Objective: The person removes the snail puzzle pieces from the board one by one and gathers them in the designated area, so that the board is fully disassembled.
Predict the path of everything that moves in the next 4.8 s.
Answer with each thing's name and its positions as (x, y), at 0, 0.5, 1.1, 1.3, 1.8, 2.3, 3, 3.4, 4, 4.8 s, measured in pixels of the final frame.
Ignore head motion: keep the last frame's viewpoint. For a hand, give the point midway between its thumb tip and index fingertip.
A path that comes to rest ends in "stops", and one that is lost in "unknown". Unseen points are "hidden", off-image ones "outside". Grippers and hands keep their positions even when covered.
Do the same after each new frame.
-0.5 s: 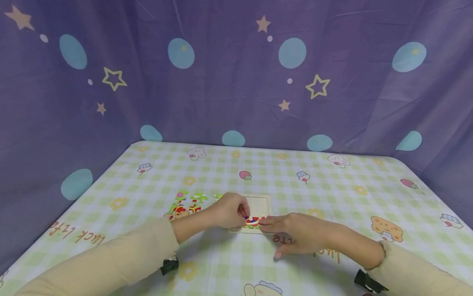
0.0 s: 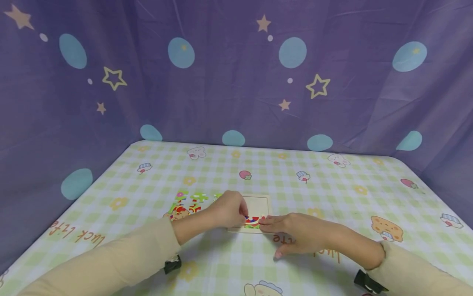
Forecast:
red, white and blue puzzle piece: (252, 222) (251, 221) (252, 220) (245, 217) (226, 220) (204, 226) (192, 228) stops
left hand: (240, 220) (242, 216) (240, 216) (235, 213) (216, 215) (196, 223) (183, 225) (182, 224) (209, 213) (250, 223)

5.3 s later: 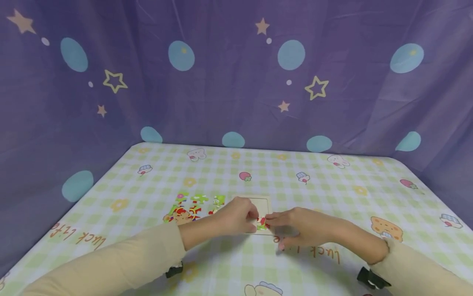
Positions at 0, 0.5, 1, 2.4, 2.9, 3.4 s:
green and red corner puzzle piece: (262, 224) (264, 224) (264, 224) (261, 221) (237, 218) (221, 225)
left hand: (251, 224) (253, 225) (253, 223) (252, 217) (229, 214) (214, 222)
right hand: (265, 235) (263, 217) stops

